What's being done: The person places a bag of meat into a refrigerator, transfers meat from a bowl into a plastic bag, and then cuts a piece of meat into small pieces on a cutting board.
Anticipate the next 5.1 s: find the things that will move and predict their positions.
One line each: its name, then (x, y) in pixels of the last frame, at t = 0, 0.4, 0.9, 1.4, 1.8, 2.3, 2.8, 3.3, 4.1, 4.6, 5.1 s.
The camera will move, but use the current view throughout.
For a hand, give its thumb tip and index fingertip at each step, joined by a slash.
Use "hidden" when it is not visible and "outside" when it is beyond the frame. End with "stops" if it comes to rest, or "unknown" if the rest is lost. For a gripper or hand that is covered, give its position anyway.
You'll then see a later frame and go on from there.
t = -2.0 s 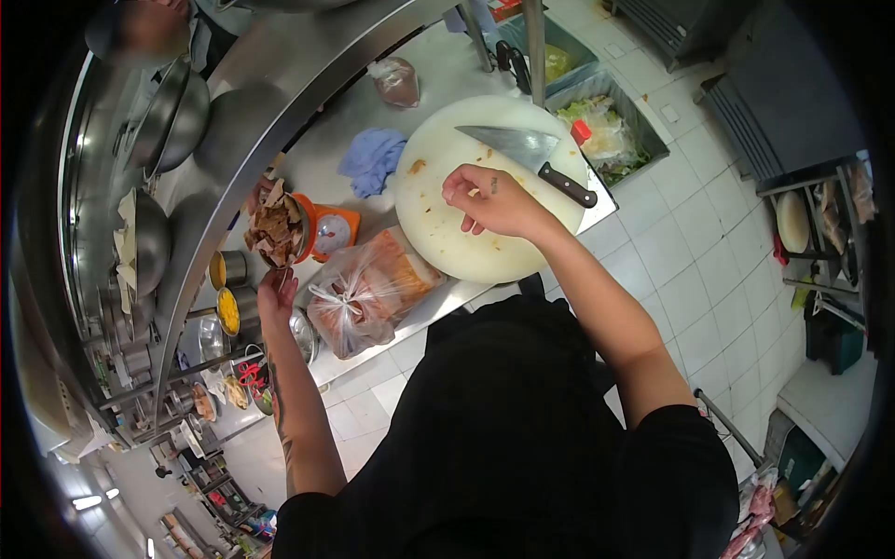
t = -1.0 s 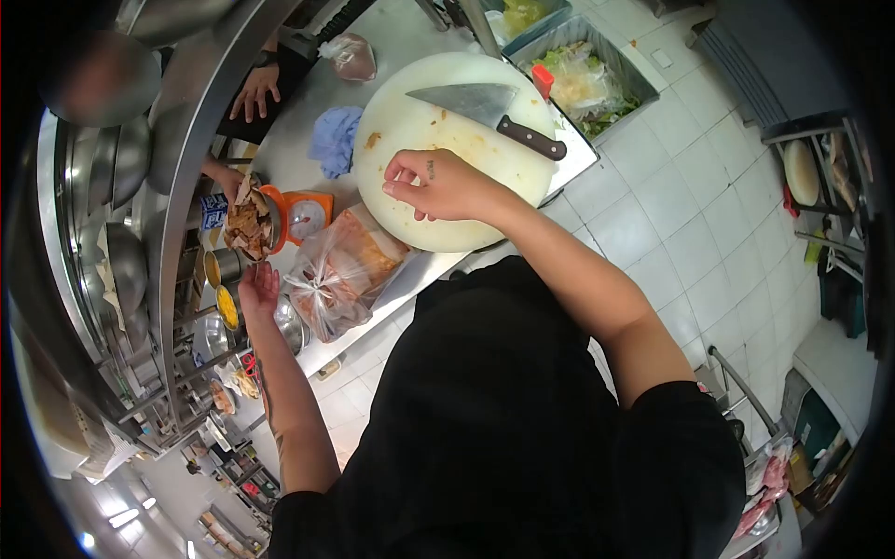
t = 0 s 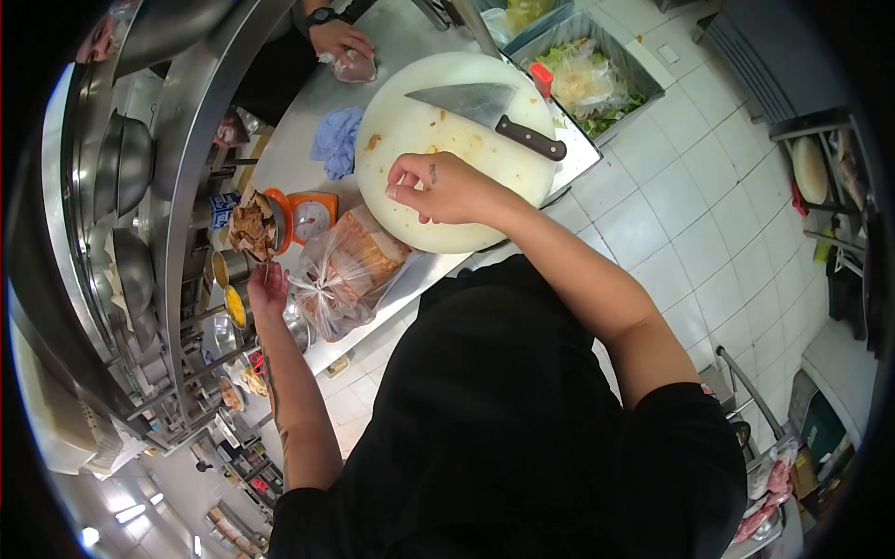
steel bowl of chopped meat: (255, 226) (255, 226) (255, 226) (255, 226) (255, 226) (255, 226) (255, 226) (259, 232) (260, 222) (329, 239) (422, 219)
small brown meat piece: hidden hidden hidden hidden hidden hidden hidden (304, 250) (304, 250) (308, 243) (286, 264)
left hand: (256, 262)/(264, 259) (259, 257)/(266, 253) (259, 259)/(266, 250) (257, 258)/(264, 251) (255, 259)/(262, 254) (253, 263)/(262, 262) (257, 294)/(263, 287) (281, 383)/(284, 374) (260, 332)/(257, 324) (311, 247)/(308, 238) (291, 270)/(290, 267)
right hand: (392, 191)/(397, 186) (392, 193)/(400, 189) (390, 195)/(398, 191) (389, 195)/(397, 191) (388, 197)/(397, 191) (385, 200)/(393, 192) (327, 221)/(340, 213) (266, 213)/(279, 197) (271, 199)/(278, 195) (391, 234)/(399, 234) (486, 222)/(496, 219)

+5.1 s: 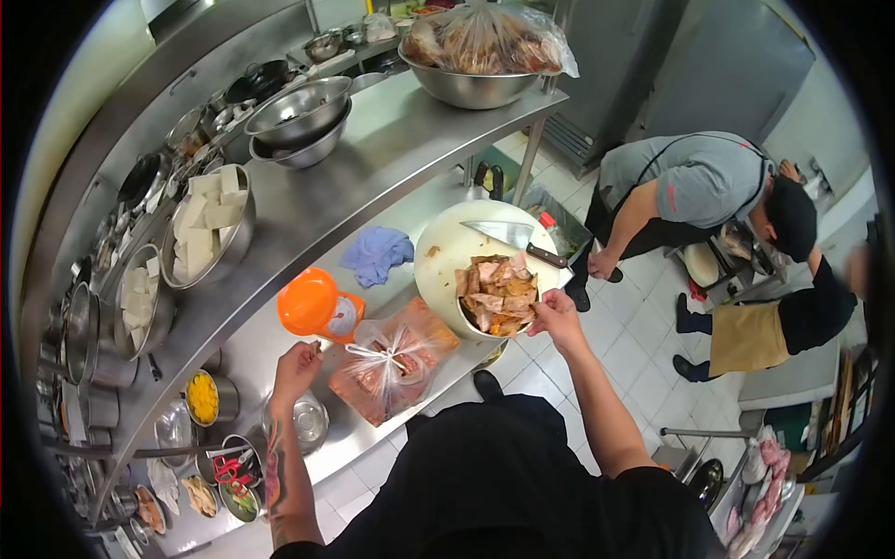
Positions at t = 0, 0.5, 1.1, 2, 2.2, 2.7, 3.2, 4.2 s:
empty steel bowl: (299, 422) (299, 422) (299, 422) (299, 422) (299, 422) (293, 420) (256, 394) (247, 392)
small brown meat piece: (316, 347) (464, 284) hidden hidden hidden hidden hidden hidden
tiny meat scrap: (434, 252) (434, 252) (431, 247) (496, 255) hidden hidden hidden hidden
left hand: (320, 354)/(316, 352) (468, 307)/(468, 295) (431, 255)/(431, 244) (490, 274)/(497, 263) (444, 308)/(445, 290) (303, 447)/(309, 444) (264, 416)/(271, 410) (390, 367)/(382, 345)
right hand: (536, 299)/(540, 298) (523, 279)/(526, 278) (537, 287)/(541, 286) (535, 285)/(537, 285) (535, 283)/(539, 284) (541, 282)/(540, 286) (547, 342)/(548, 335) (518, 357)/(515, 361)

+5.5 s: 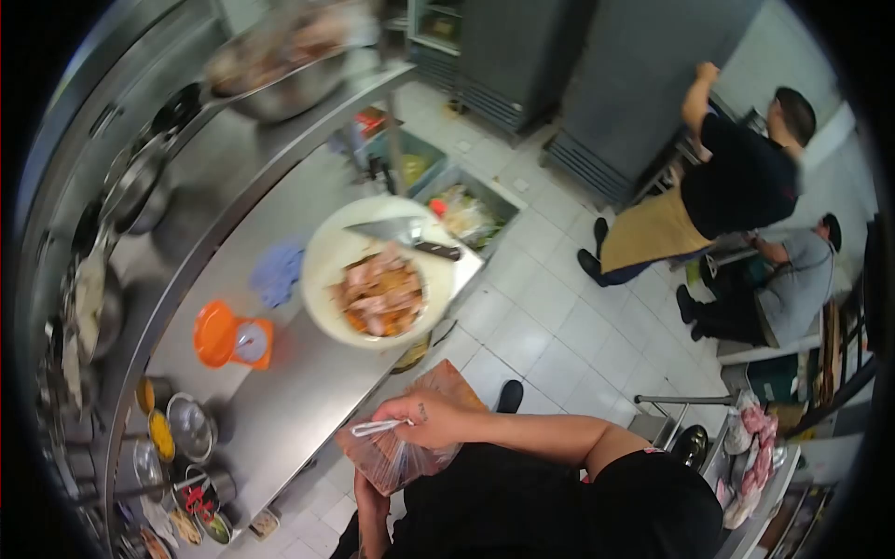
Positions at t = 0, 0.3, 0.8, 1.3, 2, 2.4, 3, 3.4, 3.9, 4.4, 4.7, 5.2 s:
knotted clear bag of meat slabs: (413, 433) (554, 338) (652, 244) (644, 163) (606, 122) (583, 105) (534, 49) outside outside outside outside outside
gray freezer door: (510, 49) (510, 49) (510, 49) (510, 49) outside outside outside outside outside stops
left hand: (359, 458)/(369, 442) (467, 365)/(467, 357) (525, 193)/(520, 197) (581, 68)/(573, 63) outside outside outside outside unknown
right hand: (400, 428)/(377, 421) (566, 342)/(552, 332) (666, 225)/(662, 217) (668, 154)/(664, 147) (630, 114)/(629, 111) (605, 94)/(603, 92) (550, 35)/(549, 34) outside unknown

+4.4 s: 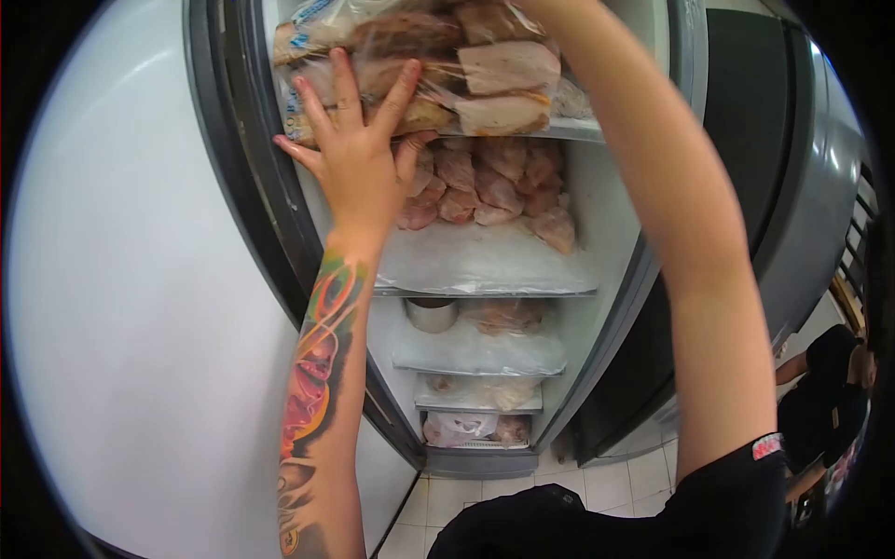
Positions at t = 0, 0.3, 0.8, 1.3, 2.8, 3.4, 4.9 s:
knotted clear bag of meat slabs: (453, 135) (416, 62) (413, 51) (427, 55) (408, 43) (397, 33) (380, 40)
small bag of pale frozen meat: (571, 101) (571, 101) (571, 101) (571, 101) (565, 98) (553, 92) (545, 88)

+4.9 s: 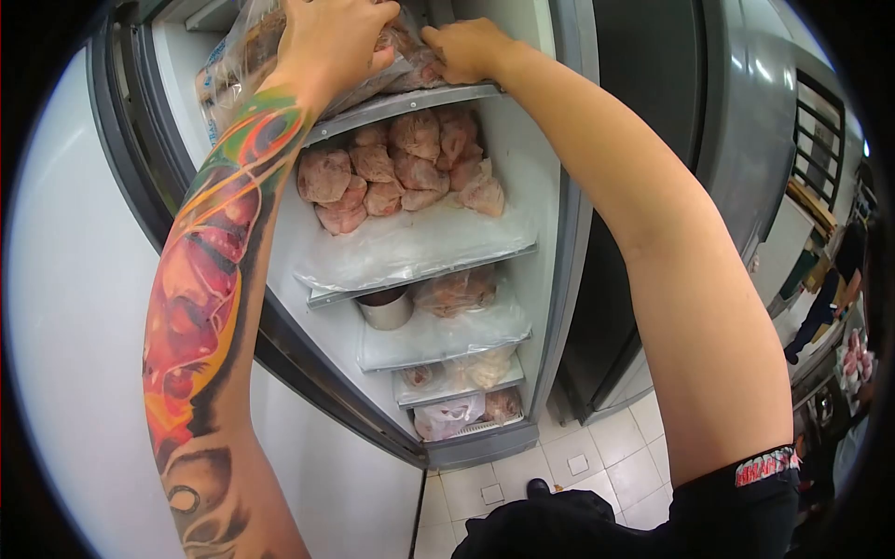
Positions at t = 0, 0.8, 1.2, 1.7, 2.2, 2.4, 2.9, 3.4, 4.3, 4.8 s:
knotted clear bag of meat slabs: (266, 63) (267, 67) (267, 67) (305, 73) (311, 64) (311, 64) (311, 64) (311, 64) hidden hidden
gray freezer door: (98, 349) (98, 349) (98, 349) (98, 349) (98, 349) (98, 349) (98, 349) (192, 444) hidden hidden
small bag of pale frozen meat: (424, 63) (432, 62) (461, 62) (461, 62) (461, 62) (461, 62) (461, 62) hidden hidden hidden
left hand: (385, 48)/(379, 19) (385, 51)/(379, 23) (388, 57)/(381, 31) (422, 81)/(426, 40) (443, 150)/(394, 75) (456, 435)/(439, 414) outside outside (576, 399)/(564, 389) (717, 368)/(719, 361)
right hand: (432, 71)/(428, 34) (428, 60)/(431, 35) (428, 45)/(432, 27) (417, 22)/(422, 28) (485, 268)/(475, 227) (515, 431)/(510, 409) (575, 464)/(574, 447) (656, 456)/(657, 445) (699, 521)/(694, 528) (712, 531)/(707, 536)

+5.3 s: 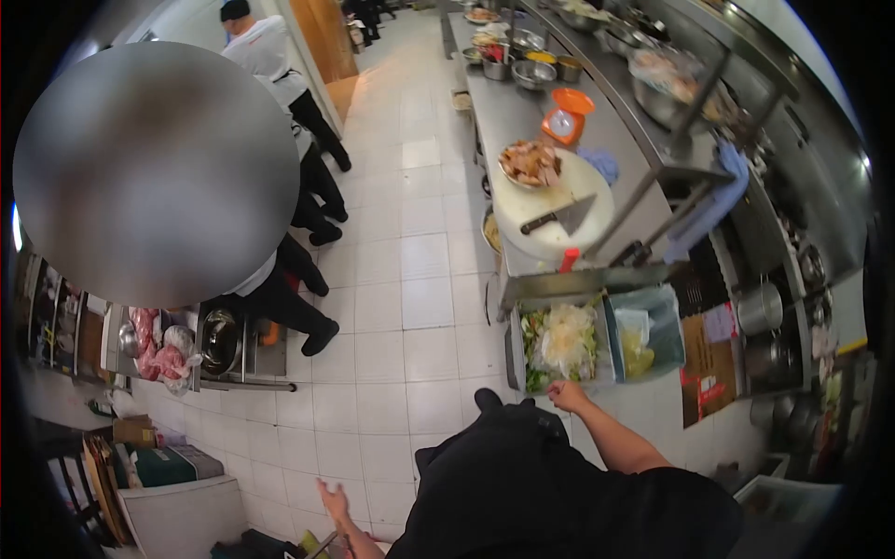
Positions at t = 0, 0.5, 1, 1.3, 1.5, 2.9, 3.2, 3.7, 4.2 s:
empty translucent plastic bag: hidden hidden hidden hidden hidden hidden outside outside (262, 555)
left hand: (337, 482)/(314, 475) (392, 527)/(379, 535) (372, 557)/outside outside outside unknown
right hand: (550, 391)/(549, 387) (508, 351)/(505, 351) (367, 395)/(364, 388) (292, 412)/(292, 407) (256, 441)/(258, 438) (216, 538)/(216, 536) outside outside outside

